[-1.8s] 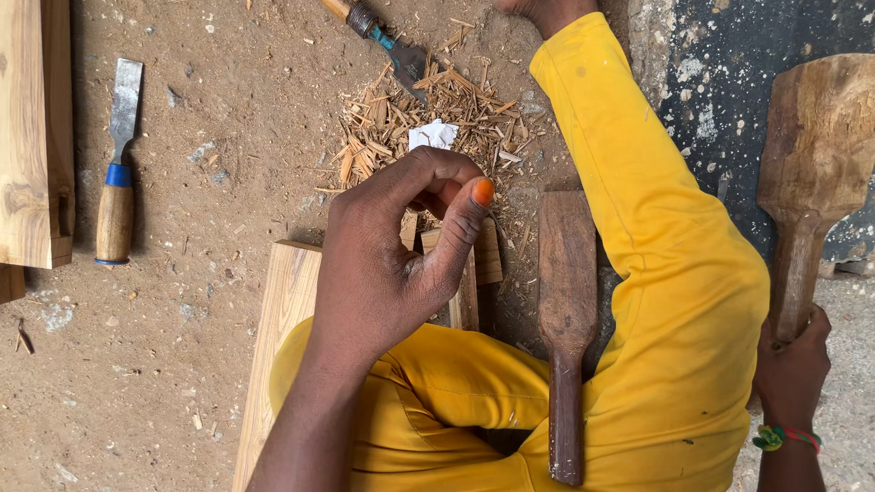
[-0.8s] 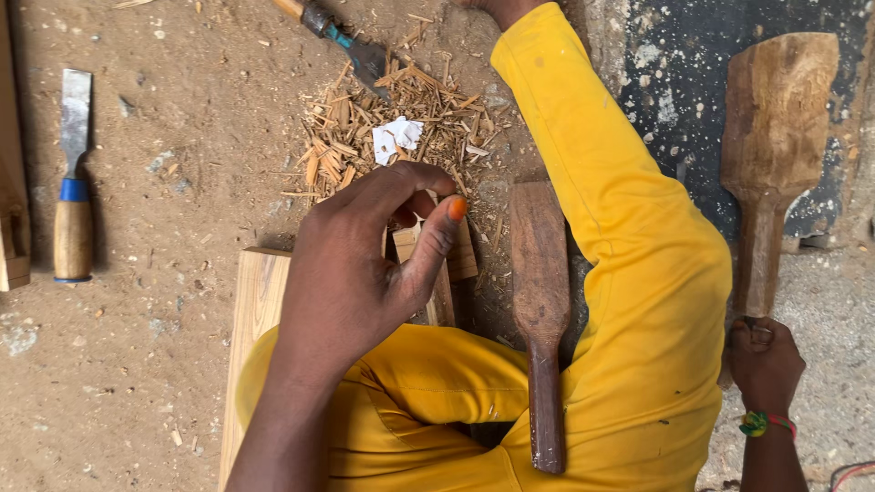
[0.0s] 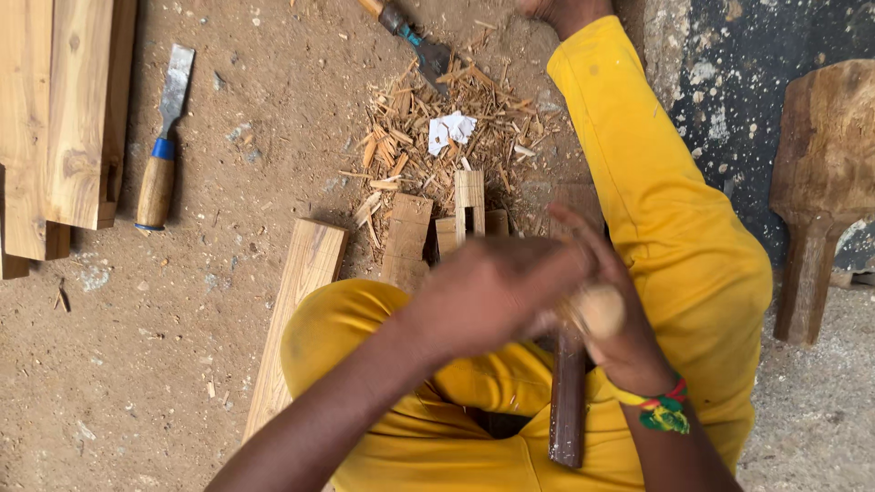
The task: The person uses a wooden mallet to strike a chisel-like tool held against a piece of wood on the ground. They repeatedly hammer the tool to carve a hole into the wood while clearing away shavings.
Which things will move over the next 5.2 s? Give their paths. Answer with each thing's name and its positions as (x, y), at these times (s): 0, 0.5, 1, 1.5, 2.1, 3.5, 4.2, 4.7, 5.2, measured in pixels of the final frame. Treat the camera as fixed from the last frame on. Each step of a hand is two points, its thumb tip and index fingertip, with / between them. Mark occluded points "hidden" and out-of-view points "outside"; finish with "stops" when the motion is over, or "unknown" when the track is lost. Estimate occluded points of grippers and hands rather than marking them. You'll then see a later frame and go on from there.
chisel with plain round wooden handle: (588, 309) (482, 214) (540, 230) (545, 202) (543, 203) hidden hidden hidden (508, 208)
left hand: (565, 291)/(577, 262) (545, 213)/(507, 221) (591, 239)/(555, 247) (599, 212)/(570, 206) (597, 210)/(580, 199) (575, 233)/(573, 209) (548, 241)/(550, 212) (517, 212)/(519, 196) (549, 207)/(524, 218)
right hand: (577, 256)/(551, 212) (595, 152)/(599, 128) (608, 152)/(603, 135) (631, 156)/(623, 139) (643, 162)/(635, 146) (481, 187)/(470, 174) (444, 176)/(455, 196) (421, 181)/(448, 201) (595, 192)/(566, 187)

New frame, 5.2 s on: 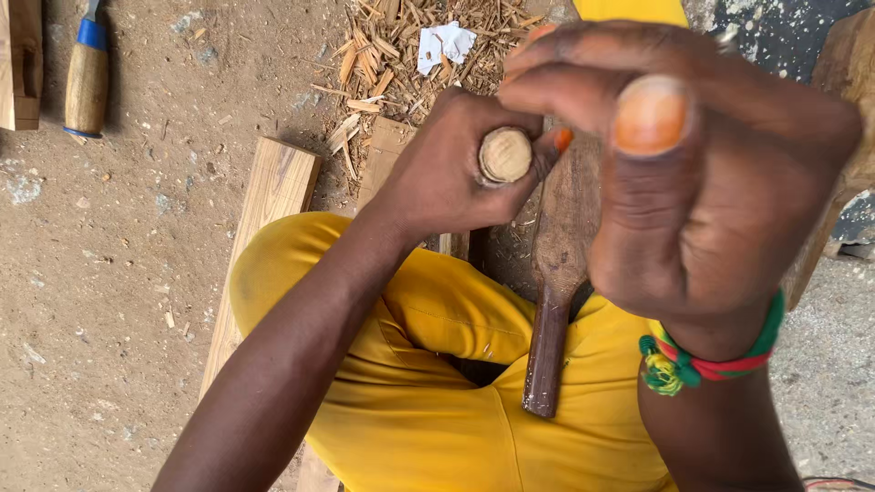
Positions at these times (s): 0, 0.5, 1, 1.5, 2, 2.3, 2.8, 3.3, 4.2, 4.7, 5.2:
chisel with plain round wooden handle: (505, 156) (533, 160) hidden hidden hidden (464, 152) (520, 162) hidden hidden (504, 171) (506, 165)
left hand: (552, 158)/(521, 170) (549, 178)/(554, 146) (556, 151)/(572, 114) (538, 181)/(549, 120) (513, 144)/(552, 134) (508, 148)/(479, 171) (535, 177)/(543, 128) (518, 158)/(533, 130) (503, 168)/(513, 136) (543, 185)/(553, 133) (523, 194)/(530, 128)
right hand: (622, 140)/(580, 132) (453, 132)/(460, 136) (400, 109)/(431, 125) (408, 115)/(433, 129) (391, 140)/(431, 166) (619, 105)/(576, 123) (600, 106)/(563, 112) (399, 130)/(406, 128) (418, 121)/(392, 94) (581, 152)/(550, 136) (424, 114)/(428, 108)

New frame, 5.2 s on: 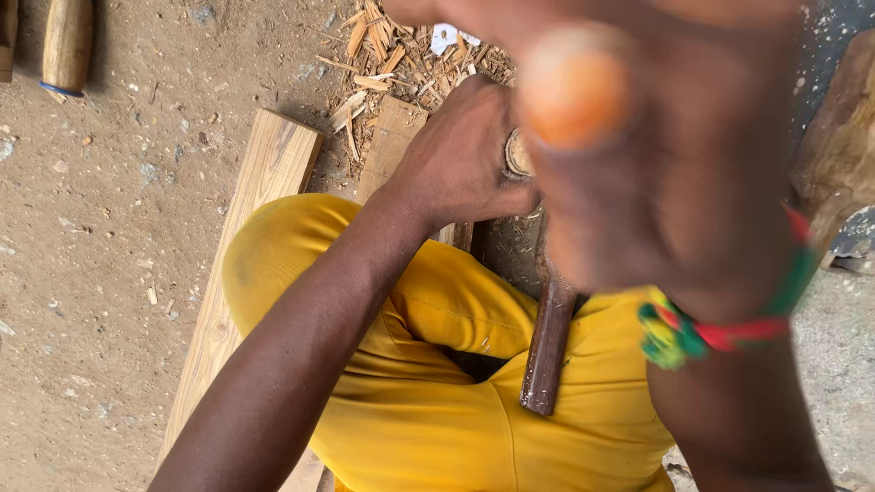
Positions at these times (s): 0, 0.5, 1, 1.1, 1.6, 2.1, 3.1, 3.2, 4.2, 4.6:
chisel with plain round wooden handle: (517, 153) hidden hidden hidden hidden (436, 87) hidden hidden (500, 125) (516, 159)
left hand: (533, 185)/(545, 115) (549, 154)/(557, 123) (513, 142)/(521, 118) (507, 150)/(514, 127) (510, 164)/(516, 102) (516, 77)/(489, 114) (503, 186)/(502, 136) (499, 181)/(509, 142) (547, 142)/(515, 145) (546, 171)/(518, 166)
right hand: (450, 96)/(448, 88) (371, 69)/(375, 22) (421, 138)/(385, 54) (416, 130)/(366, 38) (421, 130)/(410, 81) (741, 76)/(675, 44) (413, 116)/(398, 79) (404, 142)/(394, 117) (655, 64)/(613, 56) (647, 56)/(605, 50)

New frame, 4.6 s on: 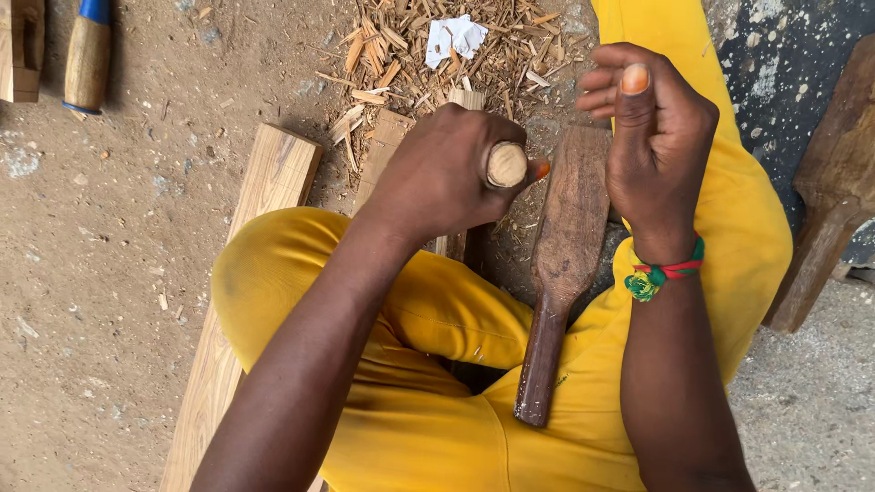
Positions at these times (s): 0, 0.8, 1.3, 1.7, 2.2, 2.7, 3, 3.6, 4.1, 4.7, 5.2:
chisel with plain round wooden handle: (505, 165) (479, 146) hidden hidden hidden (400, 149) (484, 163) hidden hidden (431, 159) (500, 165)
left hand: (534, 178)/(506, 172) (541, 149)/(496, 162) (479, 157)/(492, 116) (491, 177)/(510, 124) (490, 183)/(491, 157) (472, 134)/(452, 144) (533, 159)/(504, 164) (514, 162)/(508, 116) (490, 153)/(497, 123) (507, 154)/(470, 161) (555, 171)/(512, 169)
right hand: (628, 64)/(593, 56) (667, 109)/(620, 78) (315, 172)/(285, 77) (354, 198)/(316, 83) (406, 158)/(380, 86) (723, 59)/(672, 31) (644, 116)/(605, 93) (403, 217)/(314, 78) (413, 164)/(387, 96) (693, 83)/(668, 49) (640, 138)/(625, 48)

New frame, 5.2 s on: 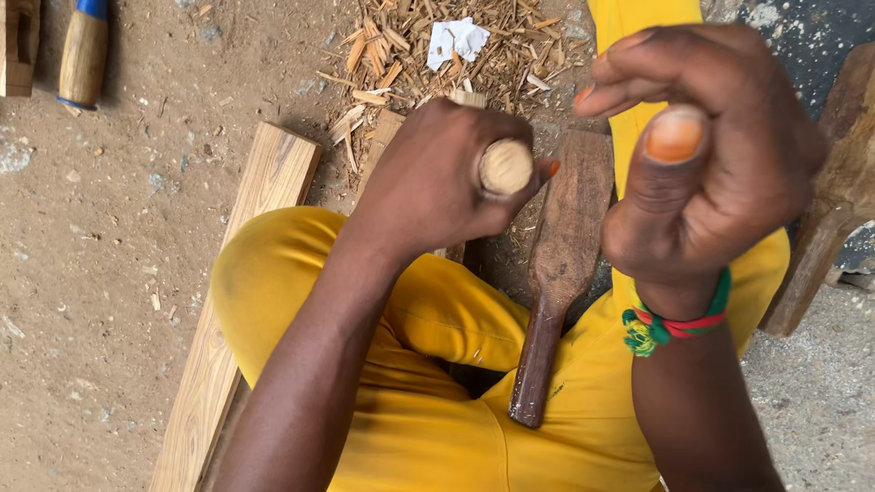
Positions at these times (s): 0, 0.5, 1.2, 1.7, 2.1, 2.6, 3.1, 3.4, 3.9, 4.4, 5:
chisel with plain round wooden handle: (505, 167) hidden hidden (396, 134) (388, 133) (499, 153) (519, 160) (529, 163) hidden hidden hidden
left hand: (559, 174)/(516, 172) (538, 176)/(524, 107) (484, 193)/(478, 167) (481, 106)/(460, 156) (476, 90)/(442, 153) (572, 145)/(528, 182) (585, 168)/(554, 149) (554, 180)/(547, 141) (532, 168)/(522, 114) (519, 174)/(513, 111) (499, 187)/(487, 157)
right hand: (656, 141)/(638, 52) (556, 169)/(510, 29) (452, 126)/(419, 62) (640, 179)/(627, 158) (615, 141)/(597, 130) (635, 139)/(613, 122) (439, 192)/(442, 136) (415, 147)/(430, 134) (382, 128)/(404, 131) (385, 132)/(420, 140) (361, 154)/(368, 129)

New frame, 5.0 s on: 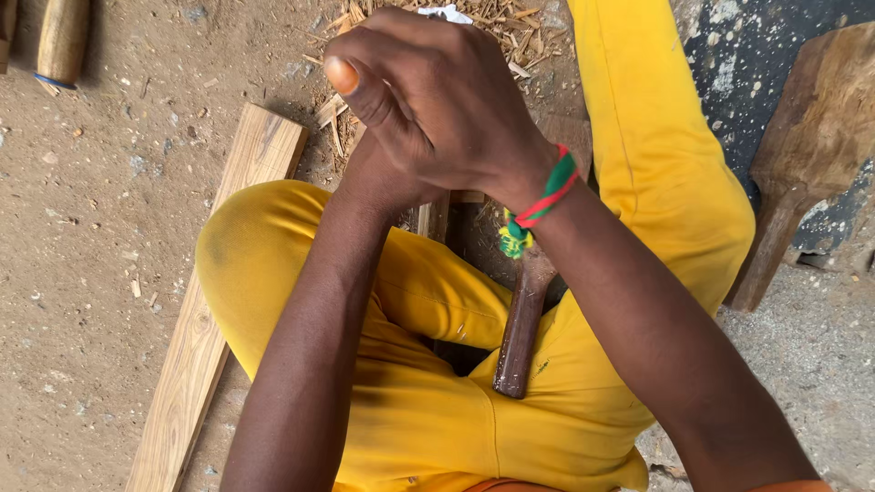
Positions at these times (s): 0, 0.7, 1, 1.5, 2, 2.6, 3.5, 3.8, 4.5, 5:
chisel with plain round wooden handle: hidden hidden (440, 112) (414, 113) (416, 122) (472, 126) (434, 129) (451, 118) hidden hidden
left hand: (478, 159)/(466, 130) (470, 150)/(463, 127) (487, 127)/(460, 136) (472, 121)/(445, 121) (489, 117)/(459, 108) (487, 161)/(486, 131) (503, 129)/(465, 140) (507, 123)/(470, 129) (479, 162)/(482, 108) (475, 119)/(471, 97)
right hand: (344, 99)/(350, 86) (356, 92)/(348, 57) (539, 97)/(513, 68) (632, 73)/(594, 76) (615, 63)/(577, 72) (576, 59)/(545, 60) (565, 62)/(537, 66) (559, 61)/(535, 62) (421, 117)/(391, 28) (381, 106)/(350, 38)

